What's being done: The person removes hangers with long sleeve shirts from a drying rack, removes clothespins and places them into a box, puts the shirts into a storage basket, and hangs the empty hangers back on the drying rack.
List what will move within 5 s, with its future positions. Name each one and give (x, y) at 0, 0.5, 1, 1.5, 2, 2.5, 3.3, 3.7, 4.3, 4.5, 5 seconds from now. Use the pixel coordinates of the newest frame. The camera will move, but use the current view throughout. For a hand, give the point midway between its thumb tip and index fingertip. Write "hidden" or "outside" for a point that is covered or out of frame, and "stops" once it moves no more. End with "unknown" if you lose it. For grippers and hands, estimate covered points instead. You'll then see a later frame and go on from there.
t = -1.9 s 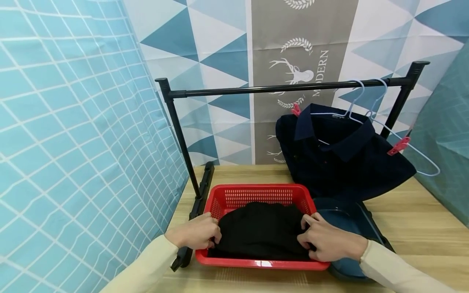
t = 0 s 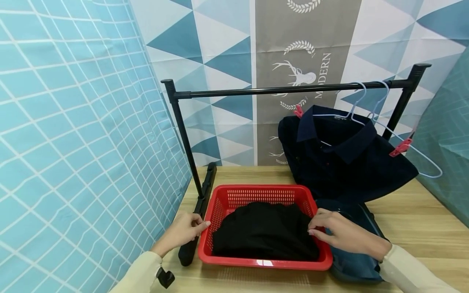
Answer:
navy collared shirt: (341, 158) (341, 158) (341, 158) (341, 158) (341, 158) (341, 158) (341, 158) (340, 158) (338, 158) (336, 158) (326, 157)
light blue wire hanger: (350, 116) (350, 116) (350, 116) (350, 116) (350, 116) (350, 116) (350, 116) (350, 115) (347, 114) (341, 114) (327, 111)
red clothespin: (401, 148) (401, 148) (401, 148) (401, 148) (401, 148) (401, 148) (401, 148) (396, 152) (395, 154) (392, 150) (381, 144)
red clothespin: (299, 112) (299, 112) (299, 112) (299, 112) (299, 112) (299, 112) (299, 112) (300, 109) (301, 107) (296, 111) (282, 108)
right hand: (306, 236) (306, 235) (309, 230) (325, 210) (350, 187) (385, 170) (408, 165) (400, 169) (397, 167) (396, 164) (384, 159)

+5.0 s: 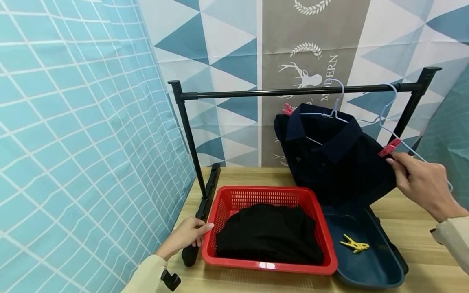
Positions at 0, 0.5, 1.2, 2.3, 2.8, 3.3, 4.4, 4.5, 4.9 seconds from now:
navy collared shirt: (332, 160) (316, 160) (289, 159) (278, 185) (272, 216) (278, 226) stops
light blue wire hanger: (334, 113) (314, 112) (282, 115) (276, 141) (267, 180) (265, 200) stops
red clothespin: (389, 147) (372, 144) (345, 141) (357, 172) (335, 202) (323, 219) (318, 218) stops
red clothespin: (288, 110) (264, 113) (229, 120) (200, 153) (200, 196) (206, 217) (213, 218) stops
right hand: (392, 162) (374, 157) (345, 153) (357, 190) (337, 220) (328, 237) (320, 233) stops

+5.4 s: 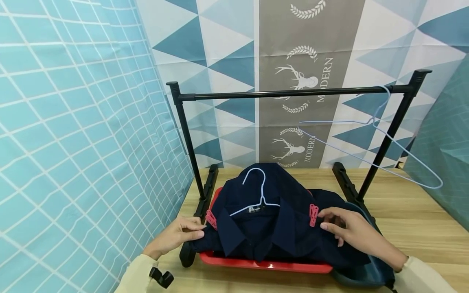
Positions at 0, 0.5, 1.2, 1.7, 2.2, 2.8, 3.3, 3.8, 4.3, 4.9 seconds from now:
red clothespin: (314, 215) (315, 216) (313, 211) (314, 215) (314, 217) (318, 213) (320, 211) (326, 207) (333, 208) (340, 209)
right hand: (318, 223) (313, 217) (308, 211) (311, 215) (311, 214) (317, 209) (321, 206) (325, 203) (332, 202) (339, 205)

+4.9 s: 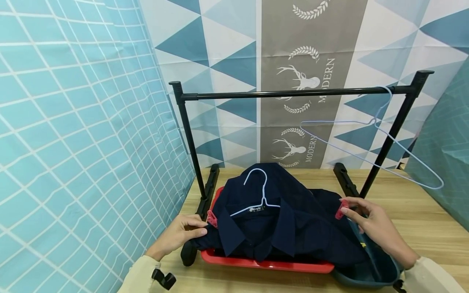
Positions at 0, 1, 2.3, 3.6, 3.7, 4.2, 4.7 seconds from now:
red clothespin: (341, 209) (354, 220) (359, 233) (358, 239) (359, 240) (368, 251) (368, 251)
right hand: (340, 205) (350, 217) (355, 232) (356, 241) (356, 241) (357, 239) (349, 224)

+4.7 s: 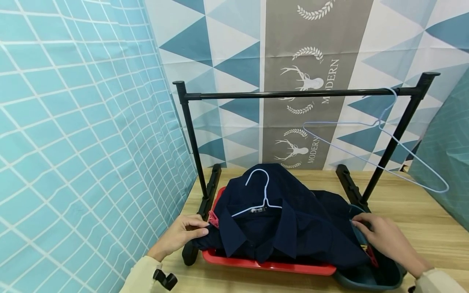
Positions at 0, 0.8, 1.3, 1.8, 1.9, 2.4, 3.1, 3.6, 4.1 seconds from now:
navy collared shirt: (278, 225) (279, 226) (279, 226) (278, 234) (278, 237) (285, 210) stops
light blue wire hanger: (266, 202) (267, 202) (267, 201) (269, 183) (270, 184) (270, 202) stops
right hand: (351, 226) (305, 207) (270, 207) (236, 211) (229, 213) (206, 219) (206, 224) stops

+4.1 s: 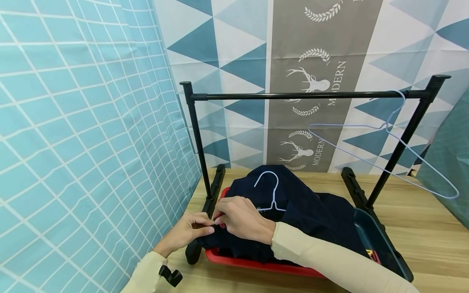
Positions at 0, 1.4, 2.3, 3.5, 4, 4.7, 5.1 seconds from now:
navy collared shirt: (289, 214) (290, 214) (282, 234) (283, 227) stops
light blue wire hanger: (274, 203) (274, 202) (274, 184) (271, 203) stops
red clothespin: (221, 222) (227, 213) (252, 205) (277, 205) (291, 202) (305, 202) (312, 203)
right hand: (210, 223) (218, 212) (244, 207) (275, 202) (290, 199) (307, 199) (314, 200)

